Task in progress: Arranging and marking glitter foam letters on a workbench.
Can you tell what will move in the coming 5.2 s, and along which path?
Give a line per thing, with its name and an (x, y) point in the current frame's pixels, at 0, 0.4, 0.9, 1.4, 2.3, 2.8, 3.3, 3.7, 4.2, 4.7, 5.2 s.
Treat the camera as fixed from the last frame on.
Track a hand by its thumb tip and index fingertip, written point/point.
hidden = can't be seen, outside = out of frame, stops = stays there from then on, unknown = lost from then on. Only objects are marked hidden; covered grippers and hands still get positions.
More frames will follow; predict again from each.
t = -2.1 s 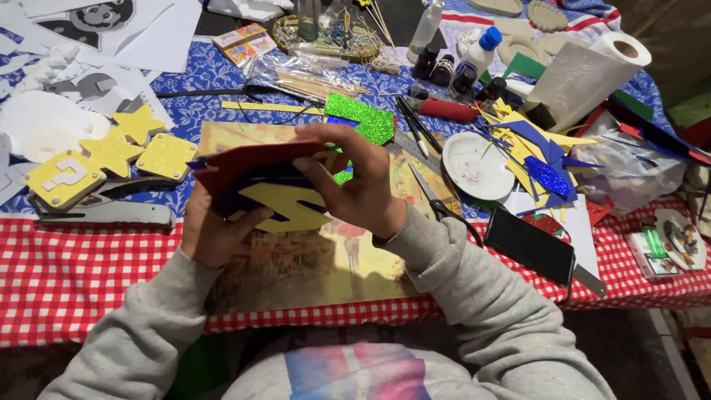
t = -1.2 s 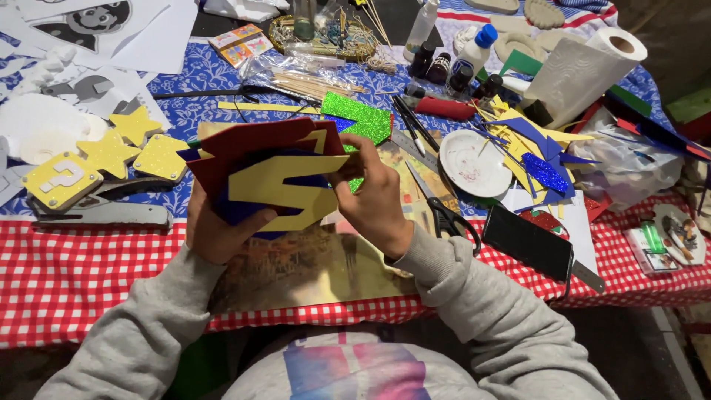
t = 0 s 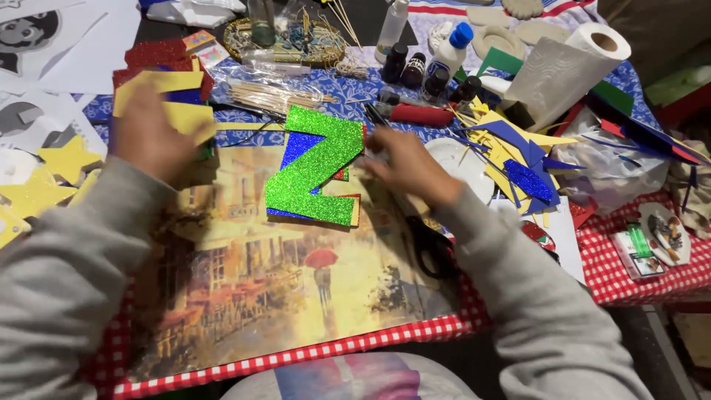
stack of foam letters topped by yellow S: (169, 109) (183, 152) stops
stack of foam letters topped by green Z: (314, 167) (316, 163) (305, 253) (308, 342) (312, 327) (304, 289) (268, 247) (179, 252) (194, 265) (189, 261) (189, 261)
green glitter foam letter F: hidden hidden hidden hidden hidden (350, 258) (352, 240) (335, 221) (327, 257) (321, 233) (313, 239)
black marker pen: (375, 116) (375, 116) (375, 116) (375, 116) (375, 116) (375, 116) (375, 116) (375, 116) (375, 116) (380, 130) (372, 238)
left hand: (205, 127)/(147, 85) (313, 234)/(280, 161) (297, 248)/(279, 200) (287, 257)/(306, 241) (303, 314)/(334, 274) (293, 278)/(334, 270) (277, 250)/(280, 224) (191, 247)/(180, 231) (206, 281)/(160, 255) (328, 306)/(332, 265) (333, 288)/(331, 247)
right hand: (361, 169)/(365, 154) (333, 141)/(342, 108) (337, 184)/(331, 160) (359, 287)/(342, 257) (371, 243)/(345, 201) (366, 264)/(354, 216) (375, 240)/(366, 218) (380, 184)/(366, 168) (399, 167)/(392, 153) (396, 140)/(397, 129) (358, 246)/(364, 246)

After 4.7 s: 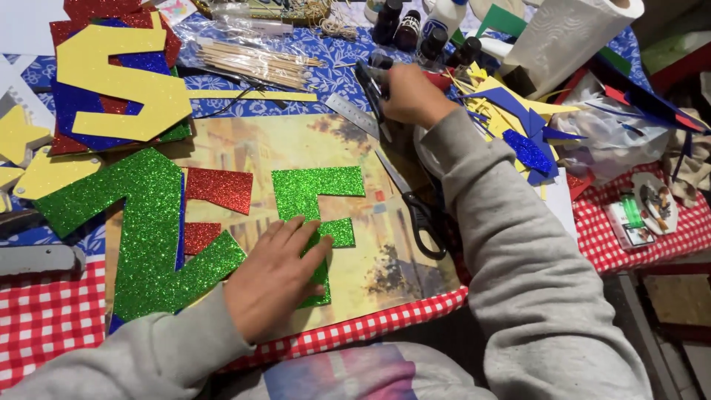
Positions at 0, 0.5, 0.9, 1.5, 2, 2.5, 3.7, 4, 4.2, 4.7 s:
green glitter foam letter F: (308, 211) (299, 222) (299, 222) (299, 222) (302, 233) (322, 221) (318, 213) stops
black marker pen: (374, 94) (373, 225) (363, 318) (404, 259) (380, 214) (378, 249) (382, 230) stops
black marker cap: hidden (337, 252) (316, 264) (291, 306) (313, 301) (302, 258) (315, 249) stops
left hand: (316, 291)/(320, 246) (322, 274)/(319, 229) (315, 307)/(323, 251) (287, 329)/(281, 321) (295, 296)/(307, 277) (293, 278)/(290, 256) (312, 260)/(310, 232) stops
right hand: (390, 106)/(391, 94) (351, 228)/(357, 228) (349, 309)/(376, 316) (415, 273)/(392, 249) (354, 212)/(349, 221) (358, 277)/(347, 236) (351, 239)/(353, 234) stops

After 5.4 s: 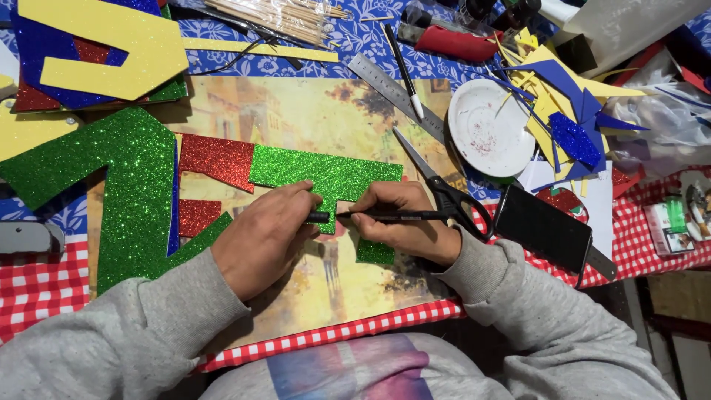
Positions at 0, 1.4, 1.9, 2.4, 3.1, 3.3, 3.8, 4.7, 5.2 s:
black marker pen: (393, 214) (395, 209) (395, 212) (393, 223) (393, 217) (392, 224) (396, 207) (397, 205) (424, 187)
right hand: (357, 223)/(356, 219) (355, 215)/(359, 210) (356, 217)/(359, 211) (356, 230)/(358, 223) (355, 227)/(358, 223) (356, 228)/(358, 222) (356, 210)/(358, 204) (358, 205)/(360, 200) (383, 185)/(382, 185)

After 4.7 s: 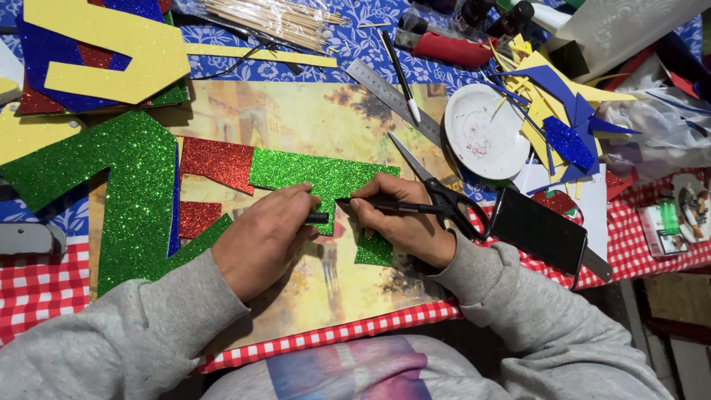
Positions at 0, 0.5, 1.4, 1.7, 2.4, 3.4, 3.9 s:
green glitter foam letter F: (324, 181) (324, 181) (325, 214) (327, 208) stops
black marker pen: (393, 206) (420, 188) (437, 225) (414, 225) (395, 230) (402, 213) (401, 217)
black marker cap: (318, 218) (314, 210) (324, 252) (327, 263) stops
left hand: (313, 232)/(312, 204) (312, 228)/(312, 200) (303, 259)/(295, 242) (308, 264)/(320, 244) (314, 263)/(319, 241) stops
right hand: (355, 207)/(357, 201) (380, 186)/(379, 186) (399, 233)/(387, 199) (387, 223)/(381, 210) (374, 236)/(366, 224) (376, 218)/(373, 206) (377, 218)/(374, 204)

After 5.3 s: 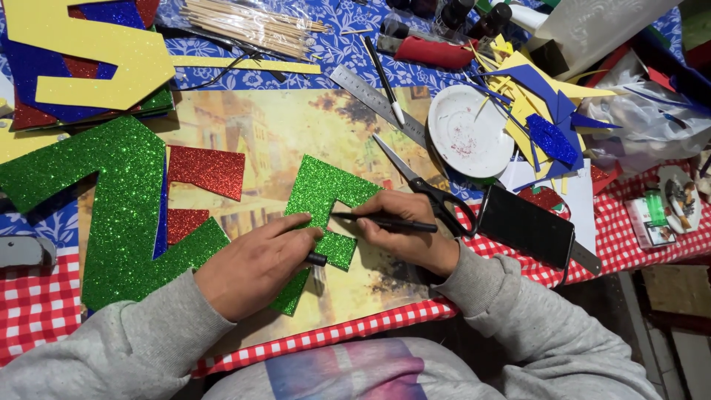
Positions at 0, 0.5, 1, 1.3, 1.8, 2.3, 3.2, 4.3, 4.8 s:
green glitter foam letter F: (314, 210) (314, 210) (314, 210) (314, 210) (317, 205) (321, 221) (327, 218) stops
black marker pen: (386, 221) (384, 226) (381, 232) (383, 231) (408, 206) (410, 243) (404, 237) (395, 234) (408, 233)
black marker cap: (317, 259) (317, 259) (316, 258) (317, 259) (309, 238) (294, 209) (307, 219) stops
left hand: (303, 262)/(310, 241) (302, 260)/(312, 239) (303, 262)/(310, 240) (304, 261)/(309, 241) (305, 258)/(307, 228) (295, 238)/(298, 191) (299, 241)/(308, 199) stops
right hand: (361, 229)/(357, 216) (362, 235)/(357, 223) (361, 241)/(356, 228) (365, 239)/(359, 228) (386, 205)/(383, 193) (387, 243)/(383, 227) (374, 242)/(371, 229) (371, 237)/(368, 227) (375, 235)/(373, 229)

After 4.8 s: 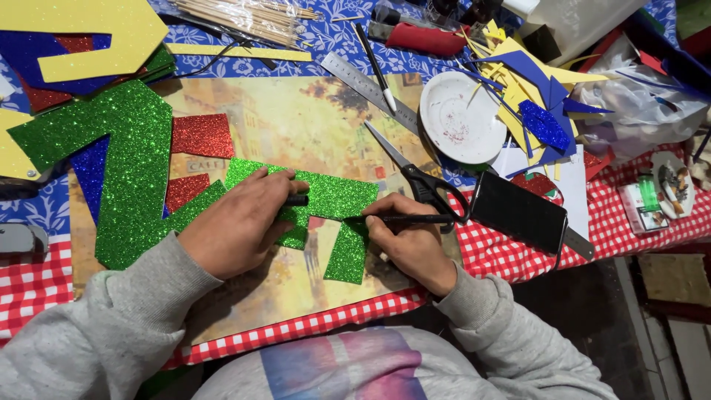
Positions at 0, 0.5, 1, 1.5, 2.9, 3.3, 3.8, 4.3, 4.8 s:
black marker pen: (400, 219) (396, 227) (394, 231) (388, 241) (400, 267) (373, 265) (367, 266) (371, 261) (373, 258)
black marker cap: (297, 200) (295, 198) (295, 197) (295, 197) (350, 304) (353, 311) stops
left hand: (292, 228)/(300, 186) (290, 225)/(299, 184) (290, 224)/(298, 184) (289, 224)/(296, 186) (332, 318)/(330, 304) (333, 327)/(325, 312) stops
right hand: (367, 221)/(365, 215) (366, 226)/(364, 219) (364, 229)/(363, 221) (362, 236)/(360, 226) (380, 256)/(358, 234) (351, 262)/(352, 253) (347, 265)/(348, 253) (344, 266)/(344, 255) (351, 255)/(350, 248)

